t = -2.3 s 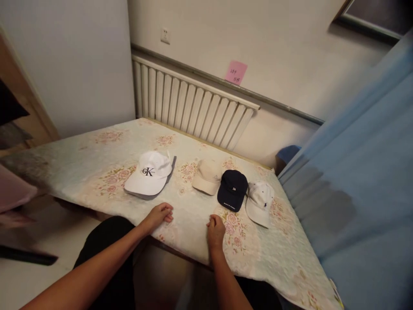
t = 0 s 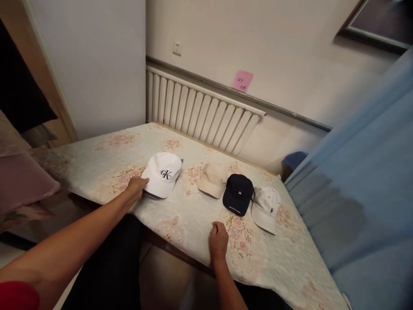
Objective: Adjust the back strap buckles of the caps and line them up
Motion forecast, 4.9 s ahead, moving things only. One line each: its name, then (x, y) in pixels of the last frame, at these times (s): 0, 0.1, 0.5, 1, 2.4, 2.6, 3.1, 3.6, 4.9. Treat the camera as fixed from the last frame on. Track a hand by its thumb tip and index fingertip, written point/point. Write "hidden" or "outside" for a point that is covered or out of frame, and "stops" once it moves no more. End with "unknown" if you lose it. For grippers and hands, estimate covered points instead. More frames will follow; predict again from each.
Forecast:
white CK baseball cap: hidden hidden (174, 171) (192, 184) (201, 208) (201, 208) (202, 210) (217, 222) (223, 228)
right hand: (217, 226)/(212, 224) (217, 227)/(212, 224) (216, 226)/(212, 224) (217, 227)/(212, 224) (219, 233)/(214, 225) (214, 232)/(213, 221) (214, 233)/(214, 222) (213, 231)/(217, 221) (230, 234)/(235, 222)

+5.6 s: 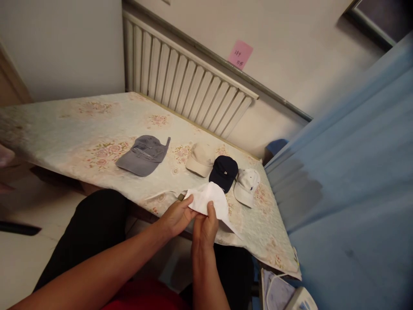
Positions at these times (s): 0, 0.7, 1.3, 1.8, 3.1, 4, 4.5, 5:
white CK baseball cap: (209, 202) (216, 198) (217, 197) (217, 196) (211, 198) (207, 202) (206, 201) (203, 202)
left hand: (195, 195)/(199, 190) (179, 192)/(177, 187) (192, 198)/(196, 191) (196, 201)/(197, 198) (199, 197)/(197, 191) (186, 197)/(184, 196) (181, 194)/(179, 195) (178, 193)/(178, 194)
right hand: (212, 201)/(216, 194) (226, 199)/(228, 191) (226, 197)/(225, 188) (225, 196)/(224, 188) (208, 191)/(211, 188) (201, 190)/(204, 190) (203, 188)/(197, 187) (187, 192)/(186, 189)

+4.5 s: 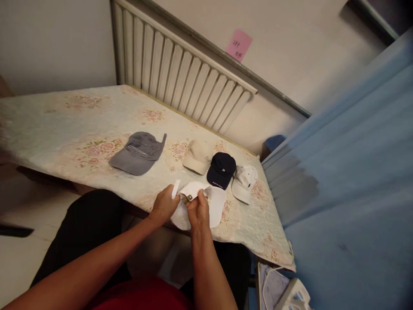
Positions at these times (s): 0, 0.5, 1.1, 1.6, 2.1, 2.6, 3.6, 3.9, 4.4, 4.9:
white CK baseball cap: (204, 201) (201, 201) (200, 201) (199, 202) (198, 193) (187, 188) (180, 211) (177, 211) (175, 213) (175, 214)
left hand: (178, 193)/(177, 195) (175, 193)/(175, 194) (174, 192)/(173, 193) (176, 190)/(176, 196) (183, 164)/(185, 168) (208, 144)/(209, 151) (204, 189)/(199, 191) (202, 188)/(197, 189) (198, 189)/(191, 192) (198, 188)/(192, 191)
right hand: (201, 188)/(195, 187) (184, 191)/(183, 188) (193, 203)/(194, 196) (193, 195)/(189, 190) (216, 169)/(213, 169) (223, 173)/(226, 167) (207, 193)/(208, 187) (207, 193)/(201, 188) (200, 199)/(194, 193) (194, 202)/(196, 196)

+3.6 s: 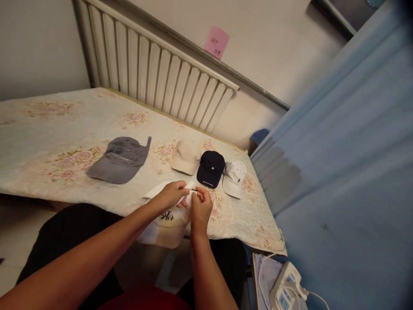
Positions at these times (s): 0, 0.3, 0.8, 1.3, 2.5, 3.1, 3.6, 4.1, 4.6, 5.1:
white CK baseball cap: (168, 216) (165, 217) (163, 220) (163, 220) (162, 216) (161, 210) (160, 212) stops
left hand: (191, 190)/(187, 193) (189, 190)/(185, 192) (185, 191)/(179, 195) (185, 191)/(179, 195) (185, 166)/(180, 169) (180, 175)/(177, 178) (178, 186)/(174, 187) (175, 188)/(173, 189) stops
right hand: (195, 194)/(196, 188) (195, 194)/(189, 190) (188, 202)/(182, 196) (182, 205)/(184, 198) (192, 203)/(194, 197) (190, 189)/(189, 184) (188, 192)/(188, 188) (187, 194)/(185, 191) stops

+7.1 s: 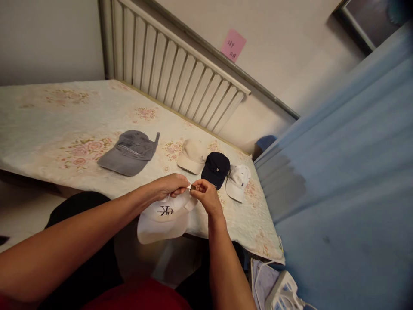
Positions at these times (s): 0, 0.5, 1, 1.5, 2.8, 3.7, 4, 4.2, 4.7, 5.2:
left hand: (189, 186)/(185, 188) (189, 188)/(186, 190) (186, 190)/(185, 189) (186, 188)/(186, 187) (167, 179)/(175, 178) (170, 189)/(174, 188) (186, 205)/(182, 202) (187, 205)/(185, 196) stops
right hand: (191, 192)/(193, 186) (191, 192)/(192, 187) (190, 193)/(192, 187) (191, 194)/(192, 187) (185, 197)/(189, 191) (187, 197)/(188, 194) (186, 200)/(185, 196) (187, 202)/(186, 197) stops

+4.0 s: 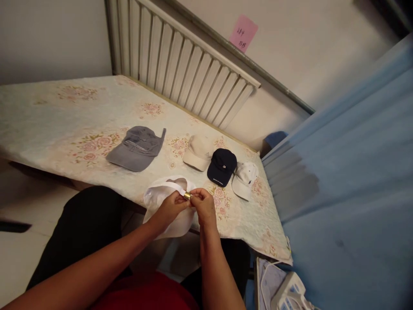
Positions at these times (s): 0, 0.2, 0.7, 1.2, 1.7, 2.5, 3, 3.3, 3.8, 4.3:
white CK baseball cap: (170, 207) (170, 206) (171, 208) (169, 209) (168, 210) (169, 210) (167, 209) (167, 206) (175, 197) (185, 192)
left hand: (193, 203)/(188, 199) (194, 202)/(191, 193) (193, 200)/(191, 195) (192, 200)/(189, 194) (189, 202)/(191, 199) (188, 203)/(190, 200) (186, 200)/(184, 192) (185, 202)/(183, 194) (158, 188)/(169, 184) (166, 182)/(178, 176)
right hand: (192, 198)/(191, 193) (193, 199)/(192, 194) (196, 199)/(193, 197) (194, 198)/(193, 197) (193, 199)/(193, 197) (199, 201)/(198, 198) (193, 204)/(188, 209) (195, 194)/(185, 193) (196, 195)/(196, 192) (208, 194)/(207, 188)

